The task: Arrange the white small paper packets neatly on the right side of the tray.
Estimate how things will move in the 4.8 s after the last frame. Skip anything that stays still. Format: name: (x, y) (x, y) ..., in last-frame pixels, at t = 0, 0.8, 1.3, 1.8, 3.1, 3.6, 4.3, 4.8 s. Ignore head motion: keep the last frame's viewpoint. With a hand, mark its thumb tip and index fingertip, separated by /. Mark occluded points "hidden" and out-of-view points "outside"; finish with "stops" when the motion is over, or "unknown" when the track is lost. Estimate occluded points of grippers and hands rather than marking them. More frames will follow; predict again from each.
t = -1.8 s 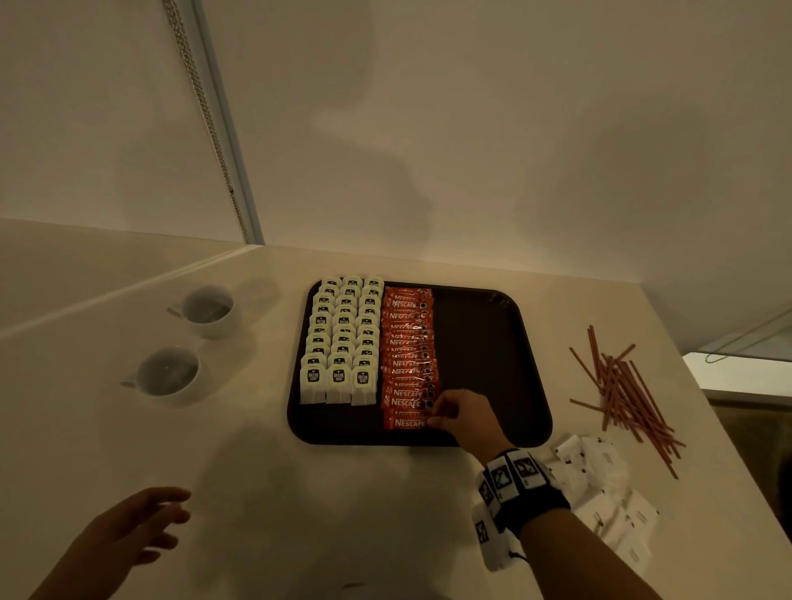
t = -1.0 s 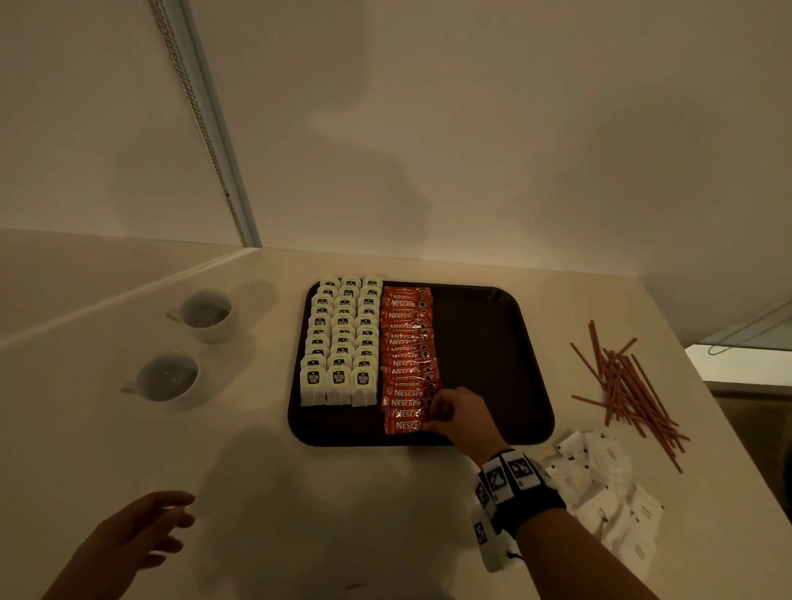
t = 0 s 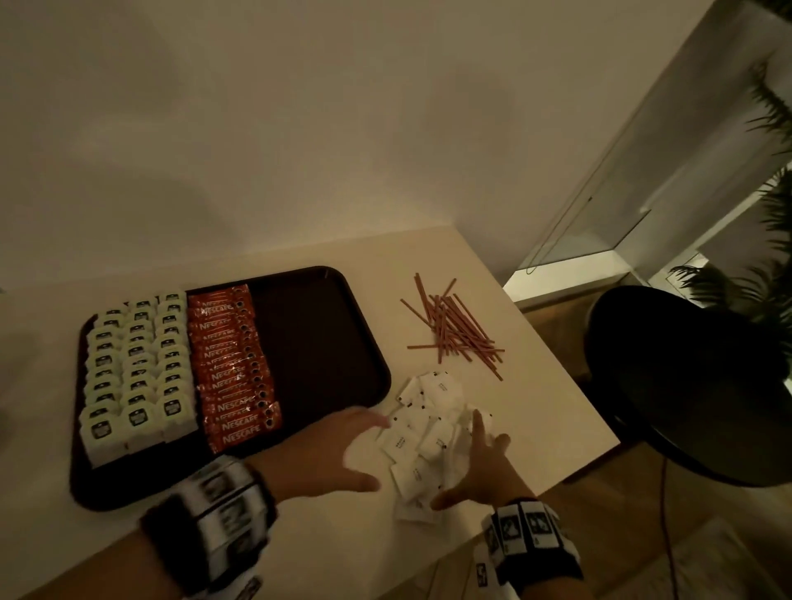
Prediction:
pile of white sugar packets: (428, 443) (391, 490) (296, 520) (302, 488) (282, 505) stops
small stack of white sugar packets: hidden hidden hidden hidden (184, 416) (151, 363) (131, 316) (108, 309)
white sugar packet: hidden hidden hidden hidden hidden hidden (196, 302) (182, 332)
left hand: (380, 485)/(393, 424) (373, 533)/(411, 428) (261, 592)/(295, 477) (244, 537)/(221, 465) (175, 359)/(236, 376) (135, 311)/(177, 330) (166, 321)/(158, 296) (148, 304)/(136, 294)
right hand: (434, 508)/(481, 407) (386, 537)/(418, 430) (272, 599)/(298, 481) (302, 540)/(343, 439) (180, 420)/(150, 332) (157, 332)/(153, 321) (190, 311)/(196, 286) (188, 331)/(178, 317)

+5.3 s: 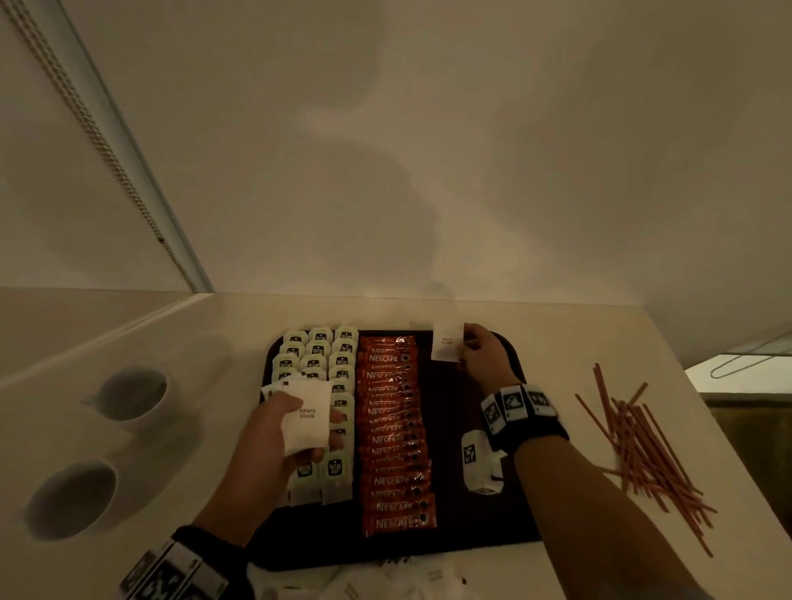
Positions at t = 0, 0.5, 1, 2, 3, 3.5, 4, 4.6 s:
small stack of white sugar packets: (303, 413) (302, 408) (316, 381) (333, 366) (288, 396) (287, 396) (319, 365) (317, 367)
white sugar packet: (448, 341) (431, 340) (428, 341) hidden (424, 334) stops
white sugar packet: hidden hidden hidden (392, 368) (463, 340) (457, 339) (449, 332) (449, 332)
left hand: (297, 399)/(324, 391) (294, 393)/(314, 384) (311, 366)/(313, 352) (374, 373)/(363, 351) (284, 379)/(308, 371) (281, 378)/(306, 369) (308, 349)/(316, 338) (357, 368)/(350, 348)
right hand: (459, 348)/(457, 331) (444, 345)/(452, 337) (432, 318)/(439, 315) (393, 351)/(393, 329) (474, 340)/(477, 336) (469, 339)/(474, 338) (387, 323)/(385, 327) (375, 336)/(365, 322)

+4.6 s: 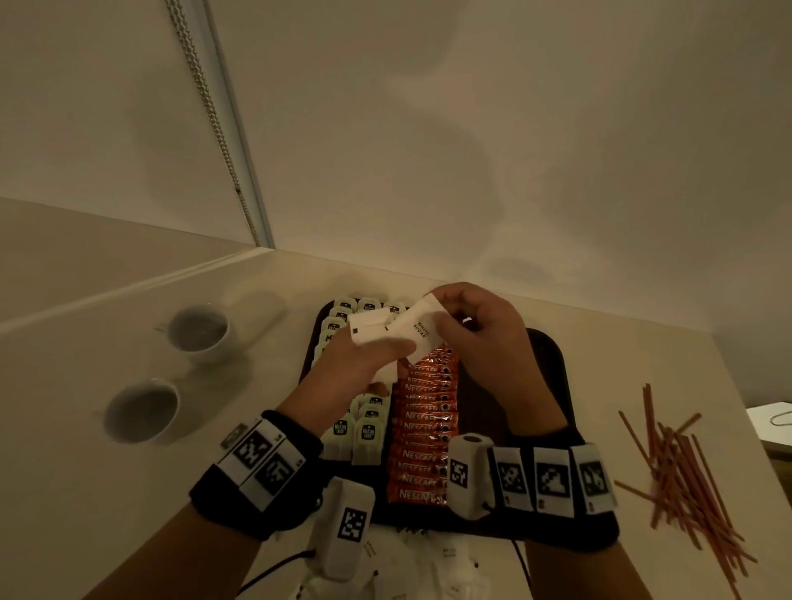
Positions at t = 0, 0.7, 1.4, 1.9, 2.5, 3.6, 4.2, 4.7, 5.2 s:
small stack of white sugar packets: (375, 333) (355, 358) (351, 361) (367, 346) (352, 327) (356, 341) hidden hidden hidden
white sugar packet: (420, 328) (494, 330) (475, 336) stops
white sugar packet: hidden hidden hidden hidden (396, 366) (503, 340) stops
white sugar packet: hidden hidden hidden hidden hidden hidden (403, 339) (402, 338) (491, 347)
left hand: (412, 340)/(408, 320) (359, 335)/(375, 337) (352, 333)/(370, 337) (362, 330)/(374, 324) (386, 342)/(380, 324) (347, 325)/(371, 323) (396, 351)/(405, 337) (392, 315)/(394, 308) (299, 363)/(318, 367)
right hand: (436, 312)/(429, 296) (503, 337)/(504, 328) (485, 340)/(490, 336) (452, 316)/(453, 318) (408, 358)/(399, 354) (514, 342)/(519, 342) (416, 317)/(409, 299) (415, 344)/(416, 339) (502, 356)/(505, 351)

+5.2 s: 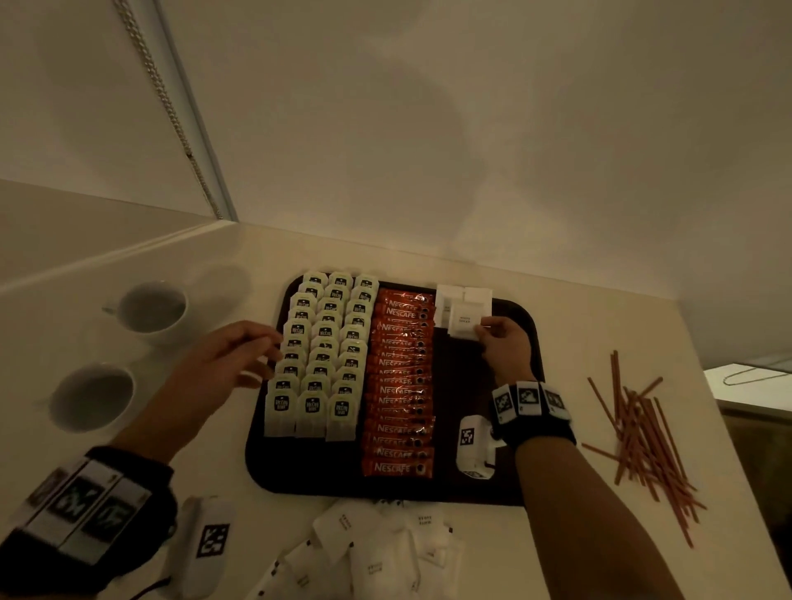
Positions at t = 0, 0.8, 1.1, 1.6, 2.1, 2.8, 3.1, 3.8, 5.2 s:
white sugar packet: (465, 319) (450, 314) stops
thick stack of white sugar packets: hidden hidden hidden hidden (422, 526) (501, 564) (557, 566) (499, 471) (386, 442)
left hand: (263, 341)/(284, 344) (196, 397)/(219, 396) (199, 400)/(221, 401) (333, 565)/(340, 546) (317, 558)/(330, 556) (368, 528)/(382, 524) (516, 546)/(500, 476) (511, 449)/(520, 420) (371, 444)/(403, 412)
right hand: (477, 327)/(480, 322) (467, 317)/(470, 314) (454, 319)/(454, 320) (411, 557)/(447, 505) (405, 553)/(446, 518) (509, 584)/(503, 561) (567, 582)/(555, 546) (519, 473)/(525, 420) (367, 482)/(350, 378)

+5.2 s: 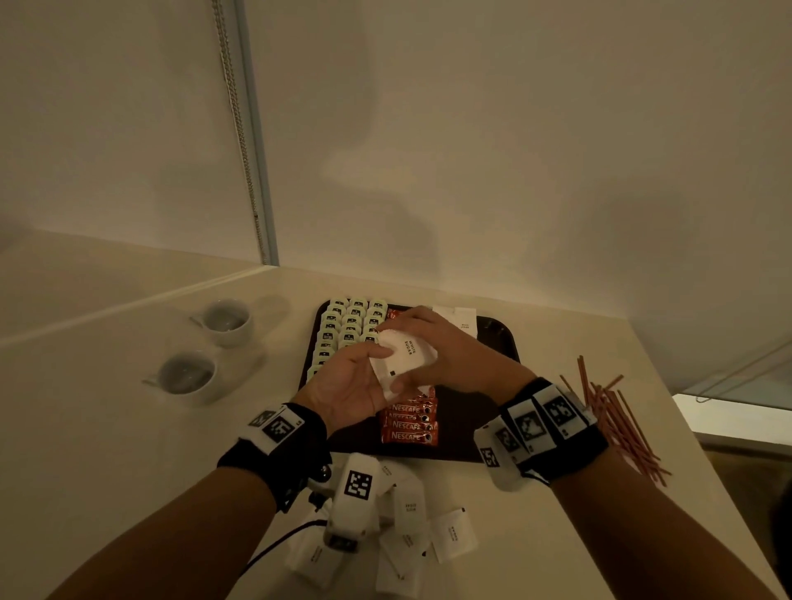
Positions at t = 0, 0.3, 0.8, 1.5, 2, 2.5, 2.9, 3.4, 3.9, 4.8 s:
thick stack of white sugar packets: (403, 359) (396, 349) (381, 345) (374, 340) (358, 338) (363, 336) (375, 317) (367, 315) (362, 335) (352, 335)
white sugar packet: hidden hidden (421, 326) (469, 320) (469, 324) (465, 323) (463, 291) stops
white sugar packet: hidden hidden hidden hidden hidden hidden hidden (416, 256) (442, 278) (443, 303)
left hand: (395, 352)/(413, 341) (398, 337)/(413, 332) (404, 332)/(401, 324) (376, 331)/(388, 319) (357, 319)/(367, 315) (354, 322)/(373, 314) (367, 305)/(375, 294) (393, 316)/(388, 303) (368, 320)/(376, 313) (350, 321)/(365, 317)
right hand: (393, 385)/(379, 325) (399, 340)/(410, 311) (436, 314)/(432, 315) (476, 336)/(475, 329) (482, 336)/(483, 332) (479, 333)/(481, 332) (417, 304)/(414, 311) (408, 297)/(397, 289) (448, 328)/(444, 318) (455, 337)/(459, 333)

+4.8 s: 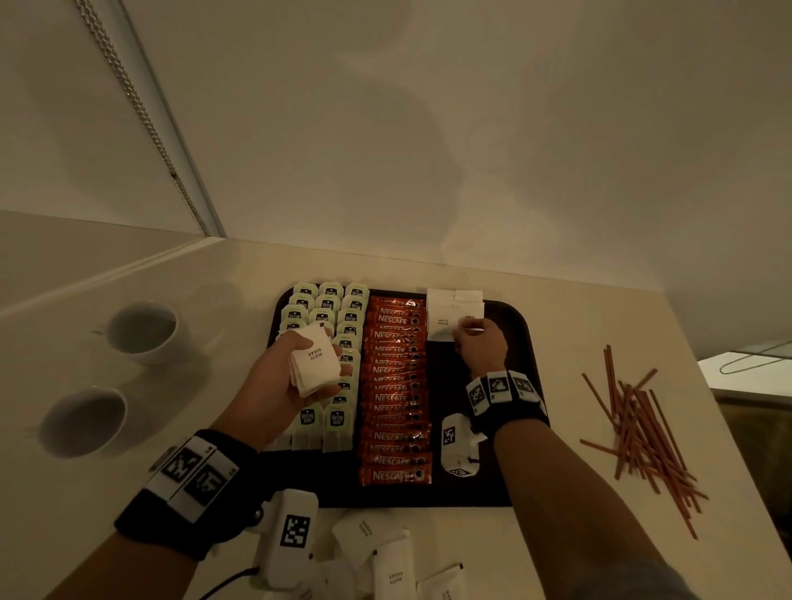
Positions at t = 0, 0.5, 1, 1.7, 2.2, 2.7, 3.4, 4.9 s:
thick stack of white sugar packets: (314, 360) (332, 345) (330, 351) (326, 361) (318, 363) (322, 357) (327, 346) (323, 359)
white sugar packet: hidden hidden (380, 351) (458, 320) (473, 326) (471, 325) stops
white sugar packet: hidden hidden hidden hidden hidden hidden (380, 348) (444, 331)
left hand: (311, 340)/(332, 333) (318, 327)/(327, 322) (359, 343)/(356, 329) (330, 326)/(345, 326) (320, 328)/(335, 328) (314, 335)/(344, 328) (359, 343)/(358, 333) (311, 336)/(344, 335)
right hand: (456, 330)/(462, 325) (442, 308)/(445, 310) (387, 334)/(377, 322) (459, 332)/(454, 316) (487, 333)/(488, 327) (485, 328)/(491, 323) (391, 328)/(380, 309) (457, 333)/(464, 329)

